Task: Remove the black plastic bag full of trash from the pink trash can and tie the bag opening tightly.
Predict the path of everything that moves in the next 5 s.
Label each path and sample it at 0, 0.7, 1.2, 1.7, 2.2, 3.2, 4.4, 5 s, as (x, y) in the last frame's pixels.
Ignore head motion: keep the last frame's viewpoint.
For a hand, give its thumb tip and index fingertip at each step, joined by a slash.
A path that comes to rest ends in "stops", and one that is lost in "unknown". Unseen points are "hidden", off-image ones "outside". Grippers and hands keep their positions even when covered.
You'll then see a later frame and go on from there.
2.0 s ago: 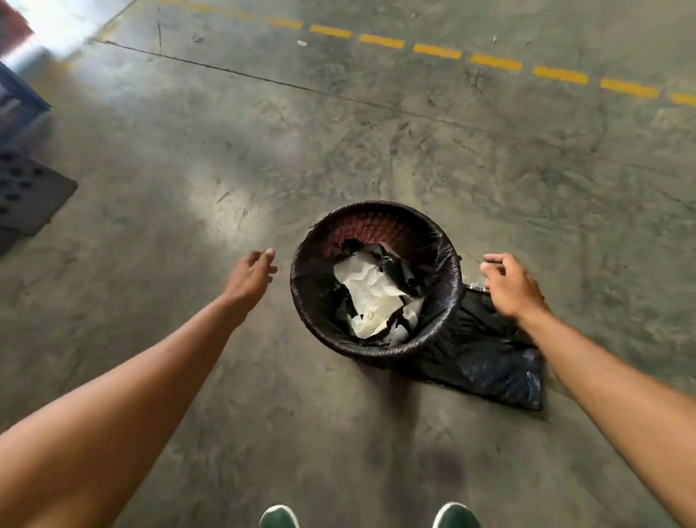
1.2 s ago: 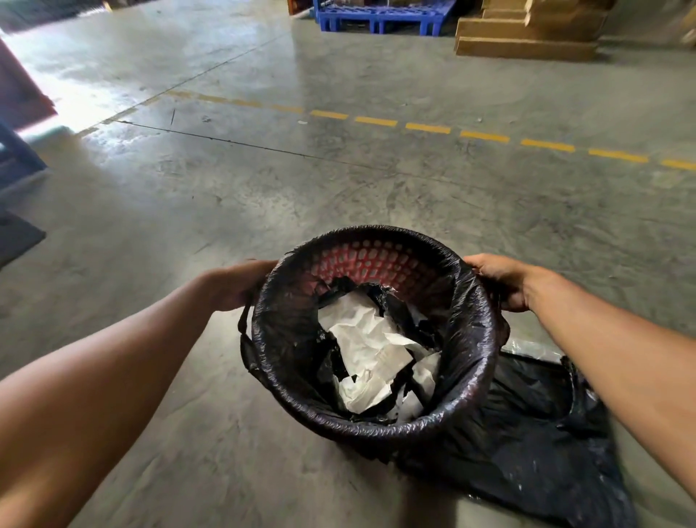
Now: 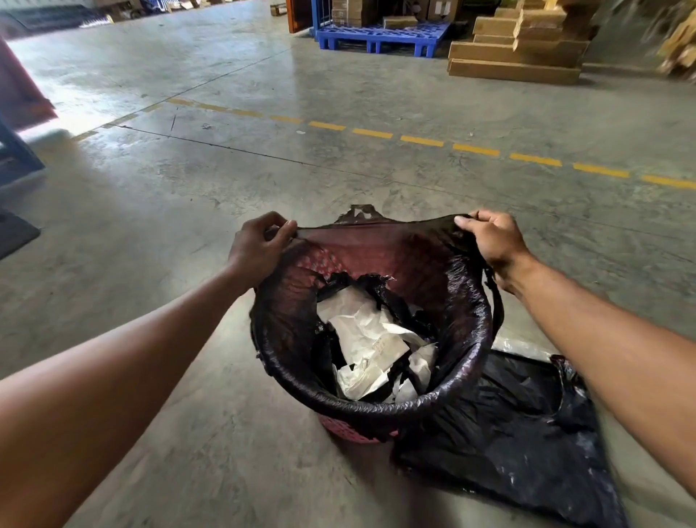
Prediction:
black plastic bag full of trash: (372, 327) (377, 336) (380, 342) (377, 315) (378, 328) (371, 349) (370, 342) (369, 340)
left hand: (296, 223)/(294, 237) (257, 352)/(261, 345) (209, 368)/(225, 345) (231, 216)/(231, 219) (200, 166)/(206, 171) (407, 229)/(401, 245) (383, 248)/(385, 250) (357, 243)/(357, 277)
right hand: (453, 221)/(455, 228) (497, 371)/(481, 362) (536, 371)/(534, 358) (511, 236)/(513, 236) (548, 174)/(549, 185) (369, 196)/(362, 186) (416, 221)/(387, 186) (406, 261)/(416, 258)

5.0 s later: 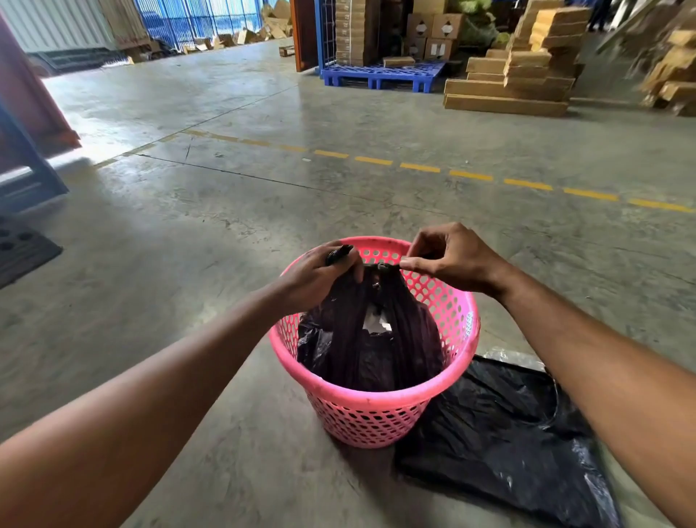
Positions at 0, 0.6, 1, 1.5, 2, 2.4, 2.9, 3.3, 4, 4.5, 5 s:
black plastic bag full of trash: (370, 335) (367, 342) (368, 344) (369, 344) (366, 343) (366, 345) (366, 346) (366, 345) (367, 348) (374, 351) (383, 352)
left hand: (359, 249)/(359, 280) (310, 309)/(320, 314) (360, 295)/(336, 304) (328, 304)/(317, 308) (359, 264)/(385, 269) (381, 265)/(401, 288) (368, 257)/(389, 262) (378, 232)/(380, 267) (367, 303)/(366, 290) (383, 319)/(376, 290) (375, 317)/(373, 310)
right hand: (402, 266)/(411, 265) (420, 301)/(413, 297) (401, 305)/(402, 299) (422, 312)/(417, 308) (398, 270)/(395, 265) (396, 260)/(393, 236) (404, 283)/(409, 274) (372, 299)/(393, 288) (400, 305)/(398, 300) (443, 271)/(453, 257) (461, 280)/(455, 281)

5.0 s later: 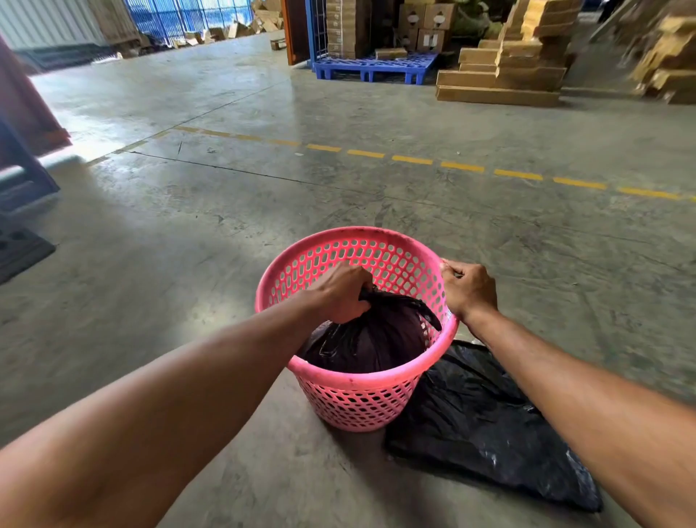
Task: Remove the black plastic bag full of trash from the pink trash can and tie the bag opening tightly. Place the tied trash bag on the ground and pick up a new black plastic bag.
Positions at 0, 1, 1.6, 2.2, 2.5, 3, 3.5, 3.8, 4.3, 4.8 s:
black plastic bag full of trash: (367, 335) (204, 244) (220, 332) (227, 371) stops
new black plastic bag: (489, 427) (489, 427) (489, 427) (489, 427) (488, 413) (484, 408) (492, 411) (489, 411) (493, 415) (504, 411)
pink perforated trash can: (359, 331) (362, 327) (361, 326) (334, 321) stops
left hand: (362, 304)/(359, 297) (192, 178)/(182, 174) (245, 258)/(201, 247) (487, 320)/(454, 264) (438, 337)/(463, 292) (404, 343)/(429, 290) (455, 419)/(430, 387) (416, 415)/(392, 400) (405, 419)/(396, 409) (428, 406)/(406, 411)
right hand: (444, 266)/(439, 268) (446, 267)/(446, 264) (441, 263)/(440, 262) (515, 345)/(517, 344) (489, 454)/(499, 415) (490, 462)/(497, 421) (564, 444)/(580, 433) (574, 451)/(580, 451) (578, 435)/(583, 441) (599, 432)/(577, 414)

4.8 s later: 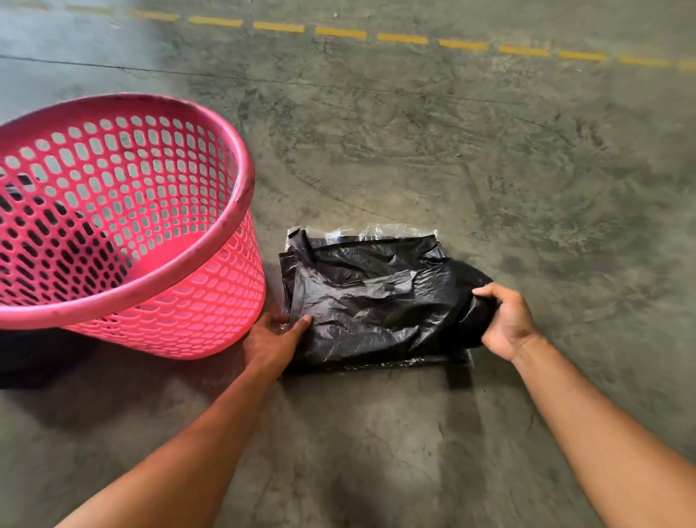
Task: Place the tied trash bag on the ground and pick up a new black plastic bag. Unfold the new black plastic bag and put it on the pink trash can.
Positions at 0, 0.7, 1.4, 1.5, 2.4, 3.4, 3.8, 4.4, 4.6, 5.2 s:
new black plastic bag: (381, 299) (418, 271) outside outside (95, 127) (145, 217) (96, 205) (8, 215) (34, 257) (125, 299)
left hand: (311, 313)/(292, 324) (344, 236)/(349, 234) unknown
right hand: (470, 294)/(452, 282) (502, 239)/(490, 229) unknown

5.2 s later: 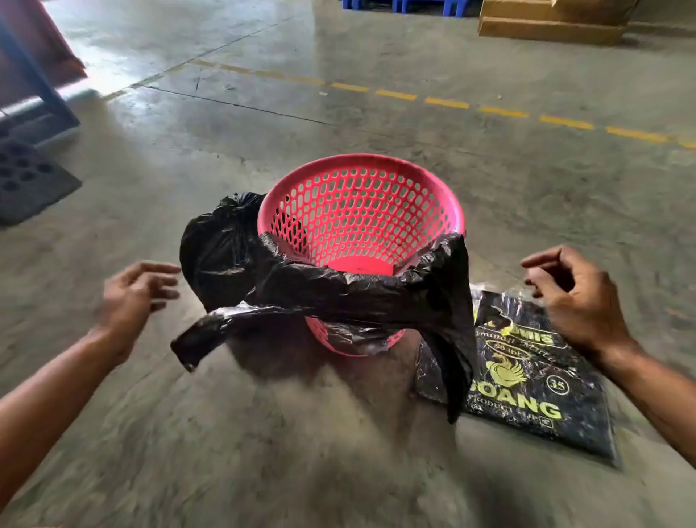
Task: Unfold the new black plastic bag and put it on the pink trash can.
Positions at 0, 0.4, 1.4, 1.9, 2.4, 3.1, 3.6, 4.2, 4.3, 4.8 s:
new black plastic bag: (359, 294) (353, 296) (364, 293) (363, 275) (362, 265) (364, 245) (365, 249) (366, 248) (367, 251) (368, 260)
left hand: (157, 283)/(180, 272) (307, 338)/(292, 289) (270, 300)/(275, 301) (251, 286)/(271, 268) (248, 306)/(252, 227) (275, 189)/(286, 184) (305, 183)/(304, 167) (314, 155)/(307, 154) (317, 157)/(310, 159) (312, 178)/(314, 186)
right hand: (532, 268)/(524, 265) (412, 331)/(415, 316) (456, 304)/(446, 297) (486, 300)/(468, 248) (471, 306)/(476, 232) (451, 184)/(454, 187) (419, 178)/(424, 166) (420, 156)/(423, 158) (419, 158)/(422, 159) (430, 194)/(419, 195)

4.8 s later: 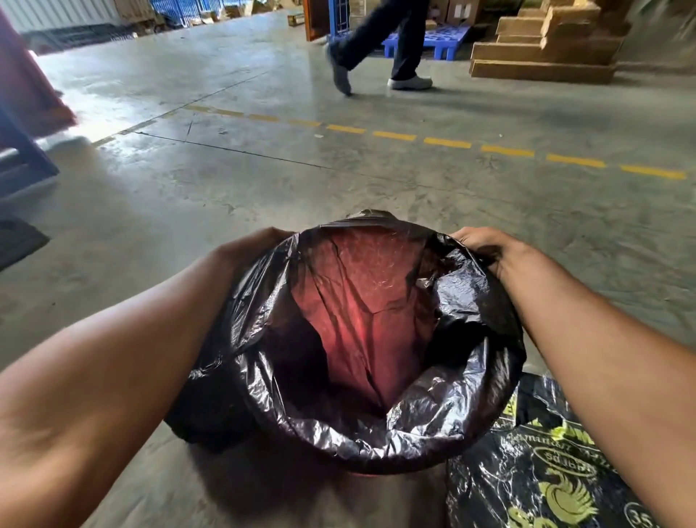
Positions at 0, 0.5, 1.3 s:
left hand: (303, 245)/(305, 260) (279, 260)/(285, 272) (251, 318)/(249, 322)
right hand: (450, 260)/(438, 265) (441, 280)/(452, 289) (500, 297)/(502, 303)

